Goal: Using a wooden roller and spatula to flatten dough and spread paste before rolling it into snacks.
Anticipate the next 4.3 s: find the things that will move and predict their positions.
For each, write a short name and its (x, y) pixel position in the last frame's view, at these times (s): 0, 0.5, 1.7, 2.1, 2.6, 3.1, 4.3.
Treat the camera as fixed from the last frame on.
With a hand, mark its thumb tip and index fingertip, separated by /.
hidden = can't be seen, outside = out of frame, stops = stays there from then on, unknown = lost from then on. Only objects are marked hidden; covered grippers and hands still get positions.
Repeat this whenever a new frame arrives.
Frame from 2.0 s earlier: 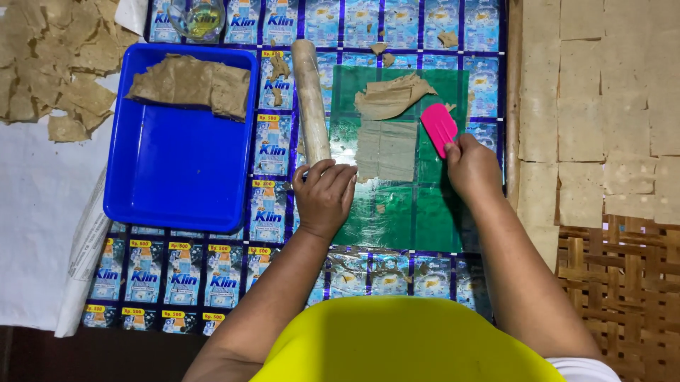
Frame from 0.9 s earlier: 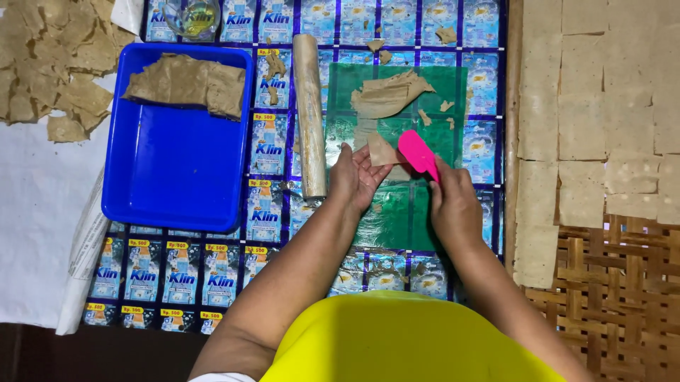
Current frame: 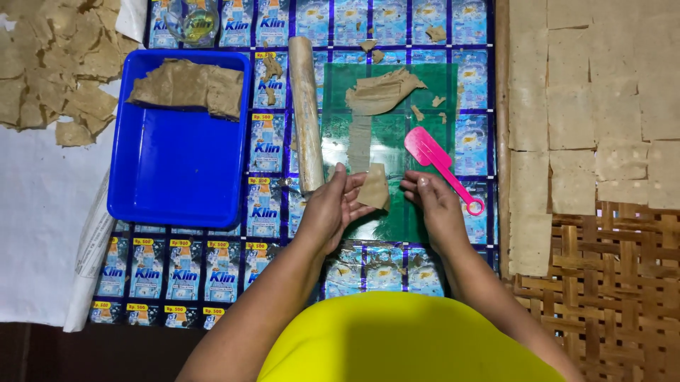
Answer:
pink spatula: (443, 170) (443, 170) (443, 170) (443, 170) (443, 170) (443, 170) (388, 126)
rectangular dough sheet: (373, 188) (440, 223) (566, 233) (574, 239) (580, 244) (574, 244) (574, 244)
thin dough strip: (360, 142) (360, 142) (360, 142) (360, 142) (360, 142) (360, 142) (355, 99)
left hand: (335, 165)/(369, 177) (385, 181)/(416, 199) (441, 224)/(458, 229) (442, 224)/(459, 230) (440, 225)/(457, 231) (422, 221)/(432, 217) (331, 198)/(319, 170)
right hand: (424, 180)/(409, 172) (498, 215)/(460, 209) (570, 258)/(582, 252) (578, 258)/(593, 250) (588, 265)/(608, 253) (538, 243)/(557, 223) (394, 137)/(388, 126)

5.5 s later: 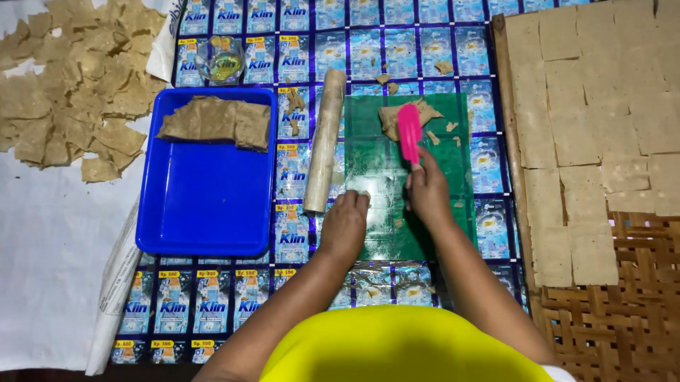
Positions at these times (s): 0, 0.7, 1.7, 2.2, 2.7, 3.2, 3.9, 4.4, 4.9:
pink spatula: (413, 155) (438, 140) (462, 114) (472, 124) stops
wooden rolling pin: (325, 141) (325, 141) (325, 141) (325, 141) (325, 141) (390, 151) (399, 150) (399, 146) (395, 164)
irregular piece of dough: (408, 119) (406, 120) (405, 125) (406, 142) (401, 147) (404, 153) stops
left hand: (364, 208)/(365, 203) (403, 124)/(372, 99) (396, 123)/(396, 103) (405, 148)/(406, 138) (376, 149)/(390, 128) (361, 178)/(372, 137) (373, 122)/(371, 107) (371, 114)/(368, 84) (379, 153)/(370, 128)
right hand: (418, 168)/(413, 151) (440, 148)/(436, 135) (443, 117)/(436, 104) (415, 152)/(411, 139) (406, 167)/(404, 147) (425, 121)/(429, 97) (436, 120)/(438, 100) (436, 120)/(441, 91) (429, 155)/(449, 125)

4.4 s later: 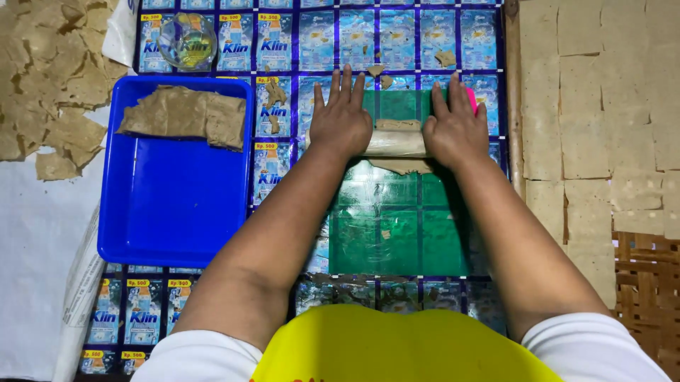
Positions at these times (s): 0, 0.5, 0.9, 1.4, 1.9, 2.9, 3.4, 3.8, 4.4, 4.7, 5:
wooden rolling pin: (391, 143) (386, 169) (387, 171) (388, 144) (386, 166) (381, 204) (386, 175) (386, 174) (382, 215) (383, 228) (386, 211)
left hand: (360, 112)/(356, 75) (366, 159)/(357, 129) (368, 160)/(356, 132) (357, 104)/(347, 70) (362, 149)/(345, 111) (356, 196)/(349, 163) (358, 144)/(352, 111) (356, 143)/(346, 106) (361, 226)/(358, 193) (356, 251)/(358, 221) (362, 214)/(353, 180)
right hand: (432, 119)/(440, 85) (422, 160)/(446, 128) (420, 160)/(446, 131) (420, 102)/(434, 67) (422, 151)/(435, 119) (422, 193)/(447, 162) (425, 143)/(435, 113) (420, 135)/(436, 106) (417, 219)/(447, 184) (421, 247)/(446, 215) (422, 221)/(430, 192)

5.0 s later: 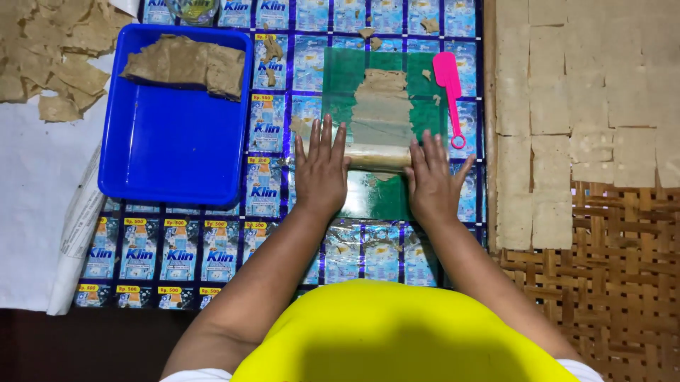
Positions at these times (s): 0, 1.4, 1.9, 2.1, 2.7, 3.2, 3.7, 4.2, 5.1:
pink spatula: (452, 99) (452, 99) (452, 99) (452, 99) (452, 99) (452, 99) (452, 99) (452, 99) (470, 95)
wooden rolling pin: (372, 158) (376, 118) (375, 130) (374, 132) (369, 160) (372, 155) (372, 115) (359, 150) (300, 82)
left hand: (350, 157)/(343, 126) (351, 97)/(343, 74) (350, 100)/(337, 69) (343, 96)/(335, 58) (346, 147)/(341, 118) (351, 135)/(345, 106) (350, 52)/(332, 24) (365, 159)/(347, 123) (315, 135)/(316, 115)
right hand: (404, 168)/(412, 139) (405, 96)/(424, 76) (406, 96)/(425, 75) (400, 86)/(414, 64) (395, 150)/(418, 117) (398, 141)/(414, 107) (405, 54)/(421, 22) (424, 113)/(430, 92) (455, 99)/(452, 98)

